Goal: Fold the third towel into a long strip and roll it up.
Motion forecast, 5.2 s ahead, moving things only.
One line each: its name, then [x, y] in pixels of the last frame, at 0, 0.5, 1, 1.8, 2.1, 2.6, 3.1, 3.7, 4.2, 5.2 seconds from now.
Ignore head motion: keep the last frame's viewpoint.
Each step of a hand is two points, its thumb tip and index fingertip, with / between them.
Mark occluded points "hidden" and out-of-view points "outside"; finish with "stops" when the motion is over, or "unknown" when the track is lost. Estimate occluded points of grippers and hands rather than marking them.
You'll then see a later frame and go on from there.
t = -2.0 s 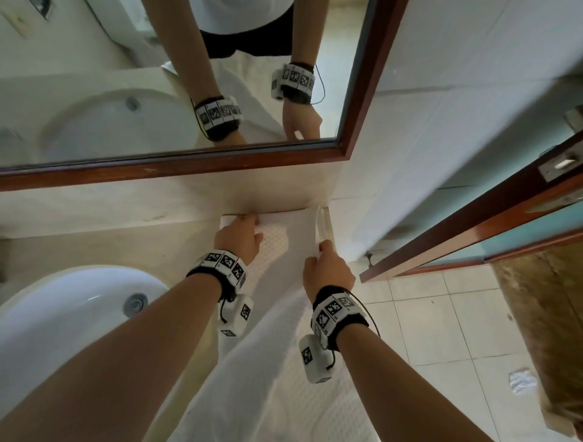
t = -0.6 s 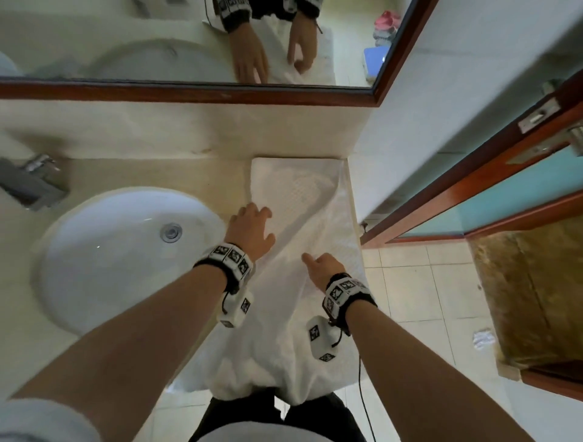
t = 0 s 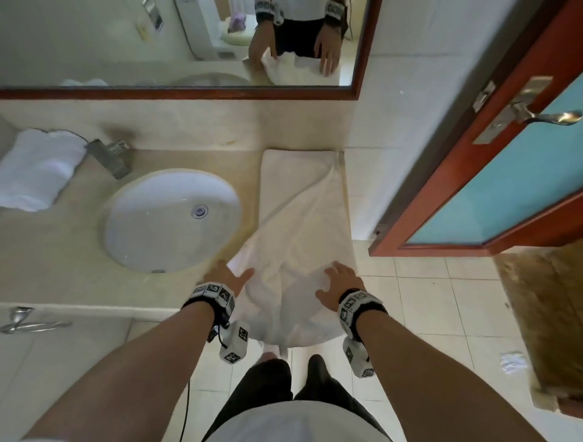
white textured towel: [296, 246] [309, 248] [309, 255] [306, 258] [307, 258] [304, 260] [300, 251] [296, 245] [294, 237] [291, 248]
left hand: [253, 272]/[222, 264] [332, 291]/[335, 282] [311, 335]/[316, 328] [275, 288]/[269, 284] [278, 286]/[269, 292] [256, 288]/[245, 264] [292, 277]/[278, 247] [286, 247]/[274, 214] [287, 221]/[276, 189] [253, 304]/[229, 290]
right hand: [317, 290]/[328, 267] [328, 286]/[330, 277] [343, 277]/[346, 281] [345, 281]/[347, 276] [351, 298]/[354, 300] [348, 303]/[356, 310] [323, 288]/[332, 258] [310, 257]/[323, 231] [310, 231]/[322, 208] [337, 302]/[354, 292]

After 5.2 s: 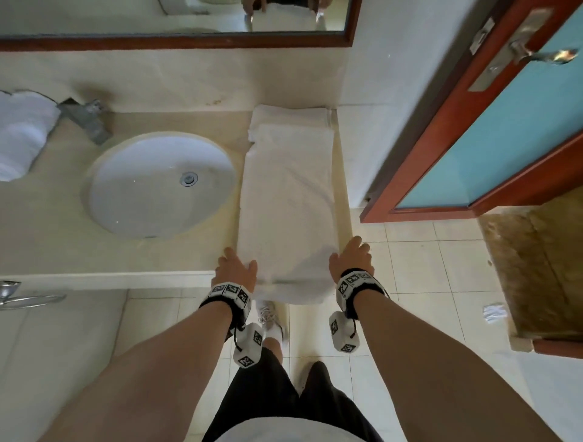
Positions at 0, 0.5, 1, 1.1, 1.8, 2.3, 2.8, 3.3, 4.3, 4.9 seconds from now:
white textured towel: [289, 205] [290, 204] [297, 214] [296, 216] [293, 221] [293, 220] [290, 215] [289, 211] [288, 204] [293, 199]
left hand: [253, 262]/[228, 249] [259, 309]/[244, 284] [274, 318]/[261, 293] [272, 310]/[258, 292] [259, 302]/[251, 291] [246, 308]/[263, 307] [262, 291]/[257, 285] [282, 306]/[267, 270] [273, 294]/[282, 265] [287, 287]/[292, 275]
right hand: [337, 255]/[353, 244] [320, 287]/[333, 283] [344, 279]/[357, 277] [348, 279]/[359, 275] [337, 296]/[343, 294] [342, 291]/[333, 289] [328, 294]/[332, 286] [305, 302]/[314, 274] [308, 296]/[308, 274] [313, 287]/[318, 277]

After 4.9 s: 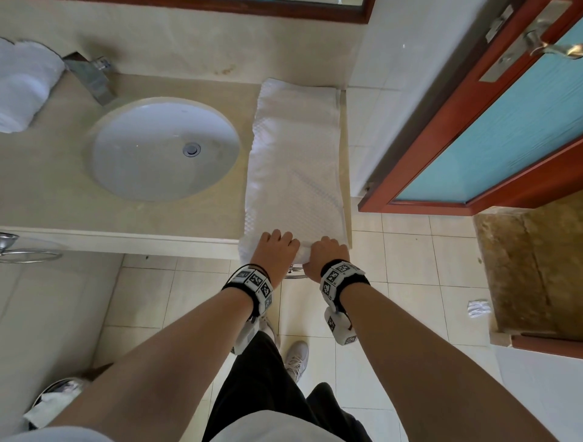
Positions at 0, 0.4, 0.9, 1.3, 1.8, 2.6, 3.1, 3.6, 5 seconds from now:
left hand: [284, 258]/[289, 247] [277, 258]/[293, 236] [275, 261]/[284, 244] [265, 261]/[272, 235] [262, 263]/[275, 235] [264, 265]/[275, 241] [261, 263]/[273, 241] [273, 257]/[275, 233] [270, 235]/[277, 209]
right hand: [309, 261]/[314, 252] [310, 261]/[308, 241] [301, 263]/[303, 242] [295, 260]/[301, 248] [291, 258]/[303, 247] [295, 265]/[301, 251] [299, 260]/[299, 243] [305, 257]/[300, 235] [299, 234]/[305, 212]

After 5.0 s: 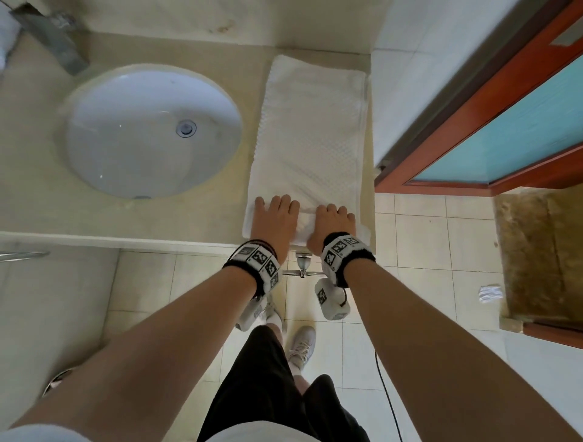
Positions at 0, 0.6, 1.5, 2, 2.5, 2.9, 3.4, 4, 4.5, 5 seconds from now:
white textured towel: [310, 155] [309, 143] [311, 136] [312, 130] [308, 124] [304, 126] [311, 139] [316, 148] [307, 155] [308, 150]
left hand: [282, 239]/[289, 209] [282, 223]/[289, 194] [288, 207]/[294, 175] [284, 200]/[291, 168] [293, 192]/[297, 159] [287, 203]/[291, 166] [290, 197]/[291, 170] [291, 199]/[297, 166] [285, 199]/[286, 178] [297, 194]/[299, 162]
right hand: [315, 238]/[322, 211] [312, 218]/[315, 197] [323, 205]/[320, 183] [309, 204]/[318, 173] [323, 194]/[321, 173] [317, 188]/[311, 172] [323, 206]/[321, 187] [321, 206]/[320, 176] [322, 204]/[323, 176] [315, 195]/[319, 162]

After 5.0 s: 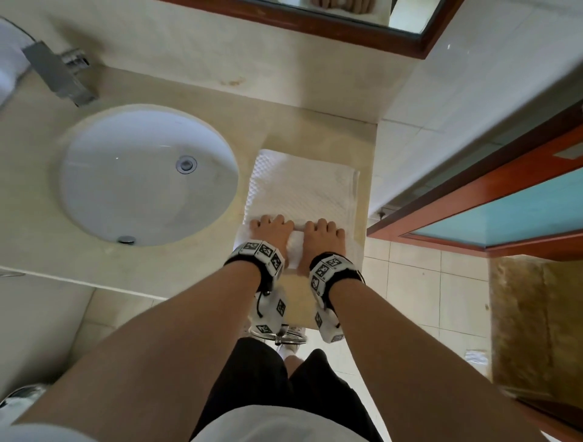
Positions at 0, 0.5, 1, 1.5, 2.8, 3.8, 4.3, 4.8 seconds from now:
white textured towel: [300, 217] [299, 213] [299, 206] [302, 204] [300, 207] [302, 208] [303, 211] [298, 223]
left hand: [282, 261]/[289, 227] [277, 250]/[284, 224] [278, 240]/[283, 218] [283, 238]/[290, 206] [287, 232]/[293, 211] [280, 232]/[289, 200] [281, 226]/[292, 200] [277, 249]/[285, 220]
right hand: [300, 264]/[309, 230] [298, 262]/[310, 229] [308, 256]/[308, 218] [313, 238]/[311, 214] [320, 238]/[318, 214] [314, 245]/[317, 209] [329, 242]/[325, 220] [320, 243]/[316, 216]

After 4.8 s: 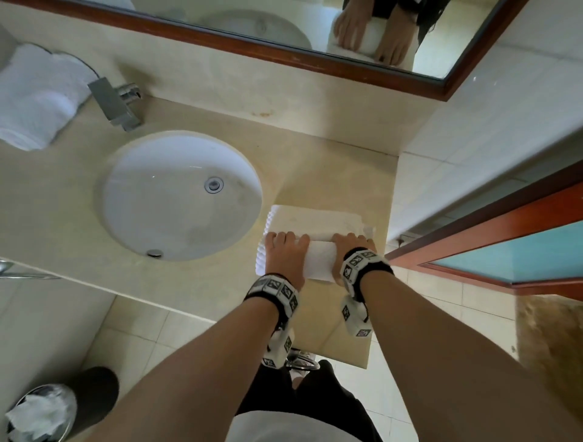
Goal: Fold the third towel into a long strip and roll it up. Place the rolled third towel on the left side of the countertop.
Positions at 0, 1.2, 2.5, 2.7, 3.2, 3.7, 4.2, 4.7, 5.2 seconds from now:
white textured towel: [317, 249] [322, 240] [328, 231] [327, 231] [307, 222] [236, 198] [130, 149] [109, 147] [63, 158]
left hand: [295, 273]/[304, 245] [300, 254]/[312, 219] [306, 240]/[329, 211] [305, 238]/[331, 212] [284, 237]/[309, 204] [211, 197]/[240, 184] [53, 89]/[35, 79] [81, 130]/[65, 139] [42, 118]/[57, 149]
right hand: [338, 271]/[335, 243] [335, 264]/[337, 233] [345, 251]/[345, 220] [340, 246]/[343, 213] [308, 236]/[319, 212] [247, 227]/[262, 198] [128, 192]/[158, 167] [111, 197]/[140, 174] [50, 204]/[91, 178]

